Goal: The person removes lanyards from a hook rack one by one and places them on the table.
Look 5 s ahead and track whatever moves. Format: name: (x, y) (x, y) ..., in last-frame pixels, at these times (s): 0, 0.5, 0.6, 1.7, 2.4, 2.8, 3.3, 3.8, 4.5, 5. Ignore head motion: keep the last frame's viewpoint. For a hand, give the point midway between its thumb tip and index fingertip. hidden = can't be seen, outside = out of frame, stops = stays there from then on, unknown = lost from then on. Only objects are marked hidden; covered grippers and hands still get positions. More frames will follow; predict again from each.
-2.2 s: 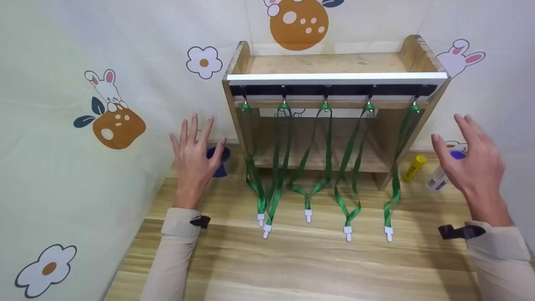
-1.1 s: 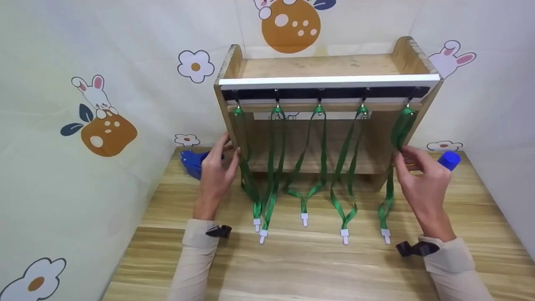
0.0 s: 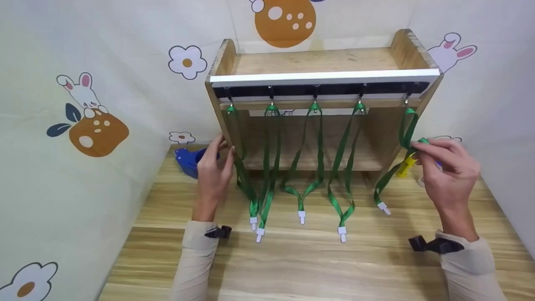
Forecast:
green lanyard with white clip: (410, 154) (387, 171) (388, 172) (426, 161) (415, 172) (405, 188) (385, 188) (389, 190) (377, 213) (377, 213)
right hand: (415, 148) (402, 156) (403, 158) (456, 146) (436, 151) (406, 175) (365, 217) (378, 214) (349, 162) (334, 158)

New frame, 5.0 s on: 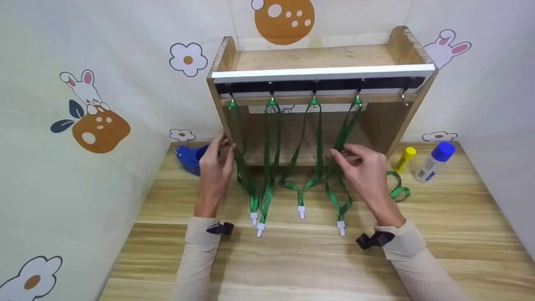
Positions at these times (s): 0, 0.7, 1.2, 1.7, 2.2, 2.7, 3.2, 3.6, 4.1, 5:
green lanyard with white clip: (338, 161) (342, 173) (336, 181) (337, 179) (343, 178) (346, 184) (338, 185) (330, 193) (332, 194) (341, 187)
right hand: (332, 152) (344, 145) (347, 162) (349, 161) (353, 154) (351, 162) (352, 166) (334, 207) (327, 223) (329, 215)

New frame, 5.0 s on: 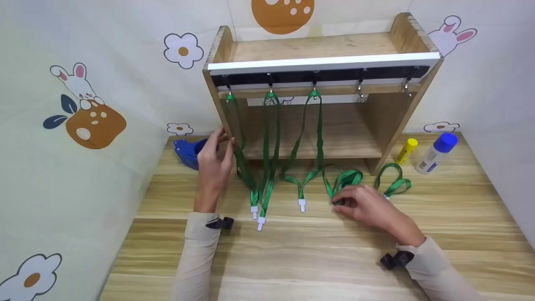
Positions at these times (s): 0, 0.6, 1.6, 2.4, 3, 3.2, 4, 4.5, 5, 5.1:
green lanyard with white clip: (343, 181) (332, 194) stops
green lanyard with white clip: (307, 154) (307, 154) (304, 154) (302, 149) (301, 167) (304, 170) (303, 169) (310, 169) (308, 178) (305, 179)
right hand: (329, 208) (324, 179) (305, 143) (296, 138) (305, 139) (306, 144) (309, 149) (319, 151) stops

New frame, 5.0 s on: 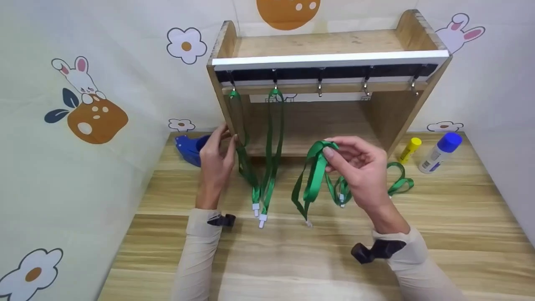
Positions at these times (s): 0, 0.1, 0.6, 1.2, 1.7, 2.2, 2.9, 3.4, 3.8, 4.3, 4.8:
green lanyard with white clip: (312, 176) (308, 177) (308, 178) (307, 185) (299, 189) (295, 195) (299, 186) (304, 188) (304, 188) (304, 188) (296, 189)
right hand: (323, 150) (321, 149) (316, 159) (311, 170) (302, 199) (297, 224) (299, 212) (331, 181) (325, 186) (336, 176) (300, 199)

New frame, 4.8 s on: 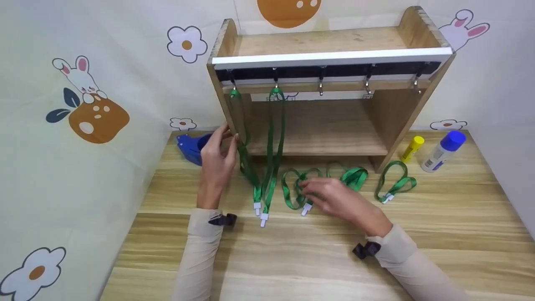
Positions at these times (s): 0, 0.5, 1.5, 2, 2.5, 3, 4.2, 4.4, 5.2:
green lanyard with white clip: (275, 158) (275, 158) (275, 158) (275, 158) (275, 158) (281, 152) (280, 139) (284, 139) (259, 169)
left hand: (231, 131) (231, 131) (231, 131) (221, 127) (267, 133) (283, 143) (275, 131) (273, 133) (254, 149)
right hand: (301, 198) (296, 215) (370, 150) (404, 127) (397, 132) stops

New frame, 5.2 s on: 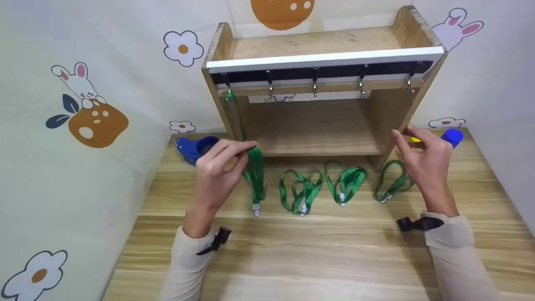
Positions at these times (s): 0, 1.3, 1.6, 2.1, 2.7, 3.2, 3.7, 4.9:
green lanyard with white clip: (256, 171) (263, 228) (264, 232) (258, 216) (263, 199) (259, 194) stops
green lanyard with white clip: (240, 134) (240, 134) (240, 134) (240, 134) (240, 134) (240, 134) (240, 134) (208, 149)
left hand: (250, 151) (266, 205) (272, 211) (264, 195) (264, 178) (252, 138) (238, 127) (186, 125)

